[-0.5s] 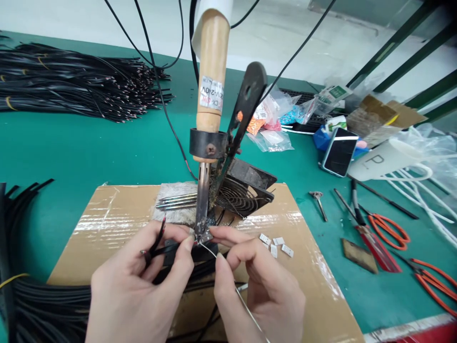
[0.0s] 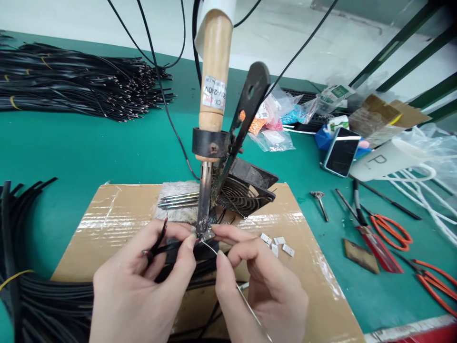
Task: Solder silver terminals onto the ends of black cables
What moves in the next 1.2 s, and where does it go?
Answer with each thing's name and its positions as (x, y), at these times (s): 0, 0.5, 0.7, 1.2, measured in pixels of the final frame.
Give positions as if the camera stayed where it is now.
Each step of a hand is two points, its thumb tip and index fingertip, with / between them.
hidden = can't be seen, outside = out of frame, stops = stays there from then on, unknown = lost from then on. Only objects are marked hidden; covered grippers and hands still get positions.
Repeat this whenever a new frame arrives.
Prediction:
left hand: (196, 236)/(185, 241) (190, 243)/(187, 245) stops

